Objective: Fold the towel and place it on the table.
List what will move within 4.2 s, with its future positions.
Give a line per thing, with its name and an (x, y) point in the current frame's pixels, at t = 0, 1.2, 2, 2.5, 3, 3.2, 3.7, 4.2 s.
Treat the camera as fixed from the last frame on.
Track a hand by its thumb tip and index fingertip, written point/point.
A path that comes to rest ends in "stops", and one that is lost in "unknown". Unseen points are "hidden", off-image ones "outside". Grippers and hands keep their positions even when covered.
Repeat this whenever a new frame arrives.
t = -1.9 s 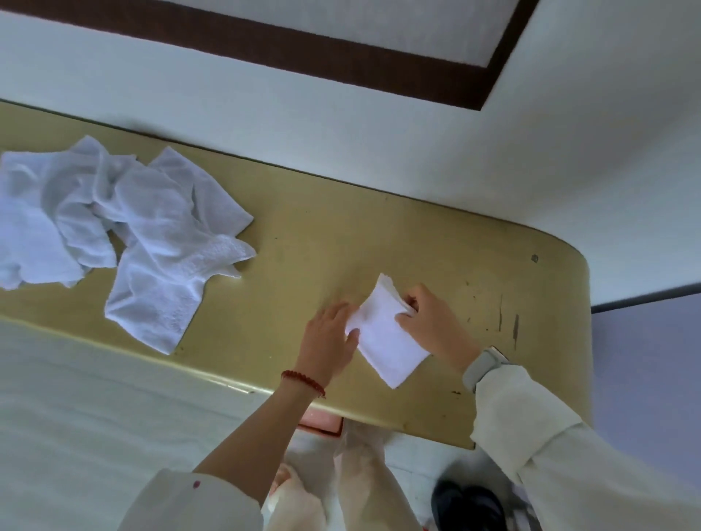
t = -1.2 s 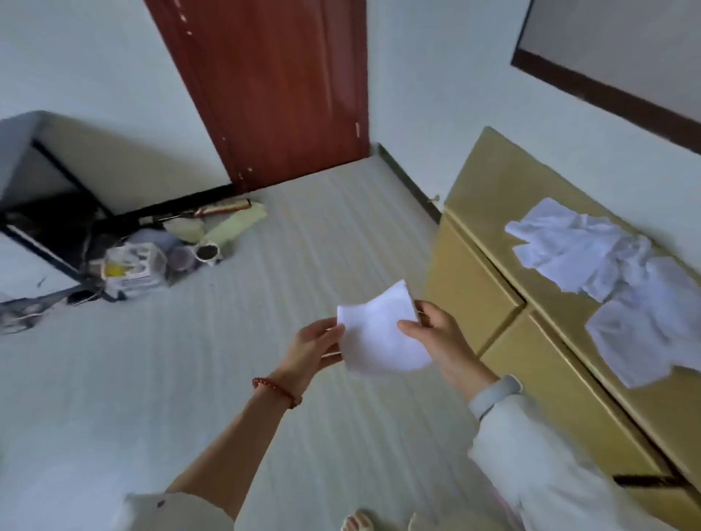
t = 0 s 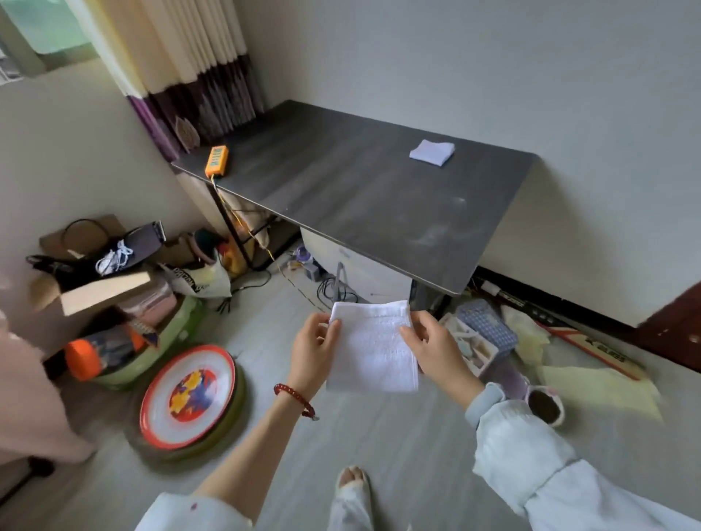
white folded towel: (372, 347) (414, 118) (425, 131) (425, 113) hidden hidden hidden hidden
left hand: (337, 318)/(338, 329) (411, 122)/(413, 126) (421, 147)/(426, 143) (466, 141)/(473, 141) outside outside unknown
right hand: (399, 327)/(399, 325) (436, 132)/(439, 134) (436, 152)/(443, 147) (493, 154)/(492, 154) outside unknown

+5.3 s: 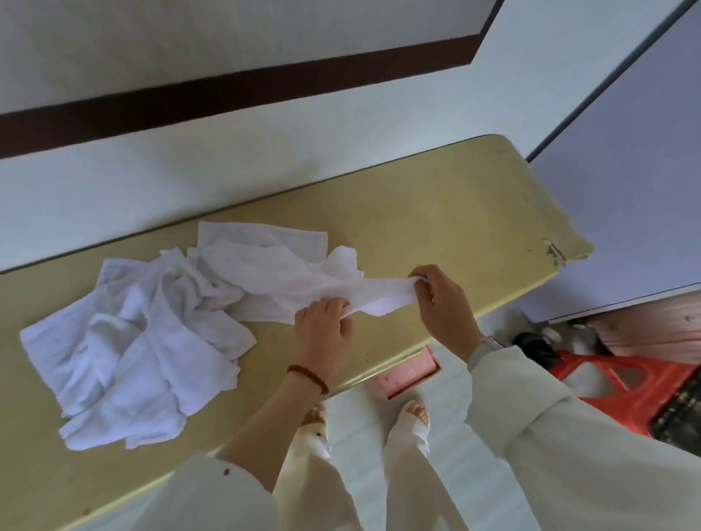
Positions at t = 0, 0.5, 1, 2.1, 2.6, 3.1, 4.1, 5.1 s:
white towel with a small label: (356, 296) (502, 190) (534, 172) (471, 226) (468, 228) (469, 227) (466, 224) (474, 217)
left hand: (342, 319)/(345, 320) (454, 135)/(445, 136) (483, 191)/(482, 186) (422, 190)/(421, 197) (417, 192)/(414, 196) (458, 220)/(446, 212) (474, 249)/(469, 232) (456, 246)/(446, 238)
right hand: (422, 281)/(411, 277) (592, 124)/(578, 125) (607, 188)/(594, 184) (520, 203)/(513, 203) (517, 206)/(511, 207) (489, 221)/(484, 210) (521, 236)/(518, 239) (495, 214)/(489, 214)

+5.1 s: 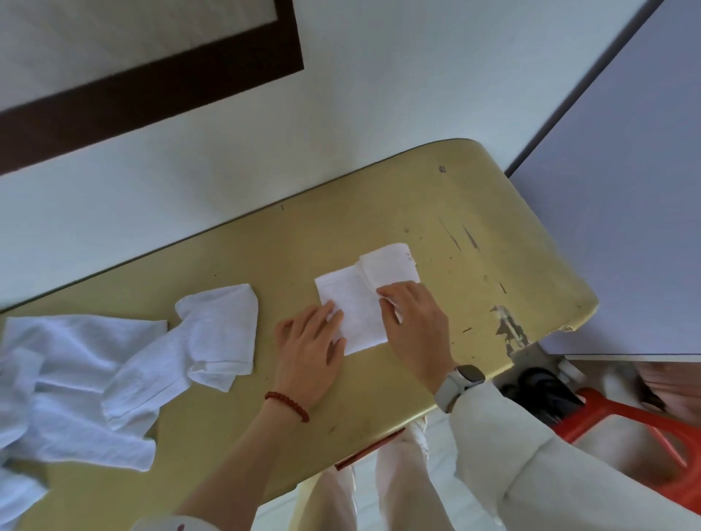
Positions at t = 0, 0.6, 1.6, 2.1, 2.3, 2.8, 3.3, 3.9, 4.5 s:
white towel with a small label: (367, 293) (361, 302) (357, 310) (344, 311) (314, 326) (208, 461) hidden hidden hidden
left hand: (340, 337)/(338, 318) (318, 336)/(322, 317) (321, 328)/(319, 303) (314, 326)/(316, 299) (278, 307)/(291, 301) (134, 458)/(148, 485) unknown
right hand: (386, 297)/(381, 293) (339, 331)/(336, 327) (392, 304)/(393, 294) (354, 298)/(358, 297) (317, 309)/(324, 312) (240, 418)/(233, 416) unknown

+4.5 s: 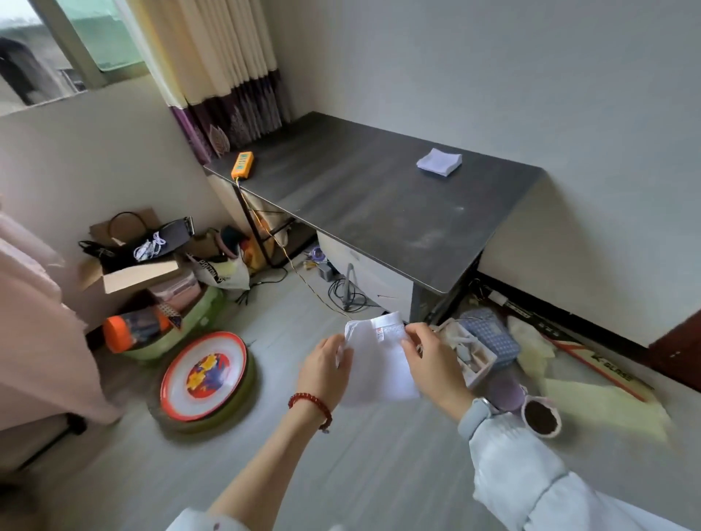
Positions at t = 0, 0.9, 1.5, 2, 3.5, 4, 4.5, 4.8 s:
white towel with a small label: (377, 359) (404, 166) (437, 160) (437, 151) hidden hidden hidden hidden
left hand: (344, 345)/(344, 351) (394, 154)/(397, 155) (427, 148)/(428, 145) (432, 145)/(434, 138) unknown
right hand: (405, 337)/(404, 334) (423, 161)/(421, 161) (453, 156)/(457, 156) (444, 149)/(450, 143) unknown

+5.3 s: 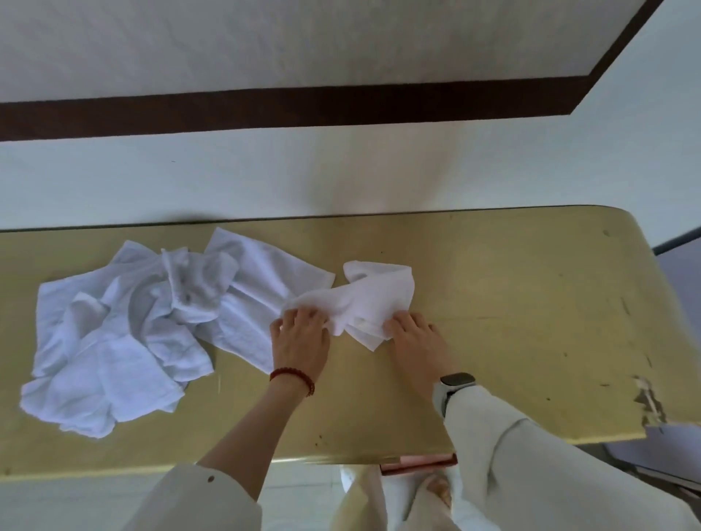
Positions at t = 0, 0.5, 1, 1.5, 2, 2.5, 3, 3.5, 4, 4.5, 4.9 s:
white terry towel: (359, 301) (450, 289) (620, 185) (521, 363) (514, 341) (494, 333) (495, 334) (491, 335) (493, 333) stops
left hand: (321, 331)/(320, 326) (398, 266)/(398, 276) (520, 158)/(527, 153) (450, 405)/(449, 399) (432, 310)/(435, 305) (418, 294)/(420, 290) (421, 298)/(423, 292) (469, 299)/(467, 298) (464, 290)/(470, 296) (482, 321)/(471, 304) (481, 337)/(466, 307)
right hand: (399, 336)/(388, 325) (566, 236)/(554, 236) outside (621, 406)/(609, 398) (601, 312)/(588, 304) (566, 296)/(558, 290) (564, 297)/(554, 292) (511, 303)/(508, 300) (516, 287)/(510, 293) (518, 320)/(510, 301) (523, 328)/(516, 304)

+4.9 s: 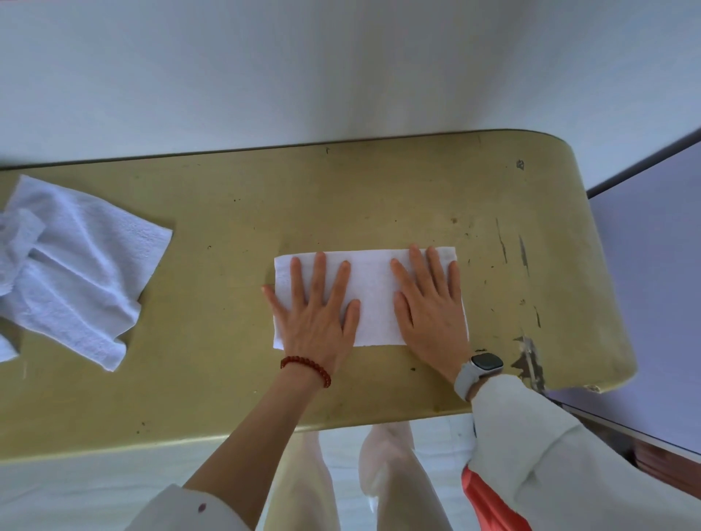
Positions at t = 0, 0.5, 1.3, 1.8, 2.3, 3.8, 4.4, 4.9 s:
white terry towel: (370, 298) (357, 299) (326, 313) (320, 314) (317, 321) (319, 324) (323, 320) (307, 328)
left hand: (350, 302)/(339, 265) (314, 311)/(321, 298) (309, 313)/(298, 284) (299, 308)/(290, 277) (261, 252)/(256, 245) (278, 371)/(286, 369) (306, 318)/(295, 290) (281, 317)/(275, 311)
right hand: (397, 290)/(398, 260) (414, 301)/(413, 286) (333, 212)/(333, 210) (321, 216)/(318, 214) (350, 234)/(344, 233) (376, 352)/(363, 335) (332, 311)/(335, 277) (346, 354)/(361, 361)

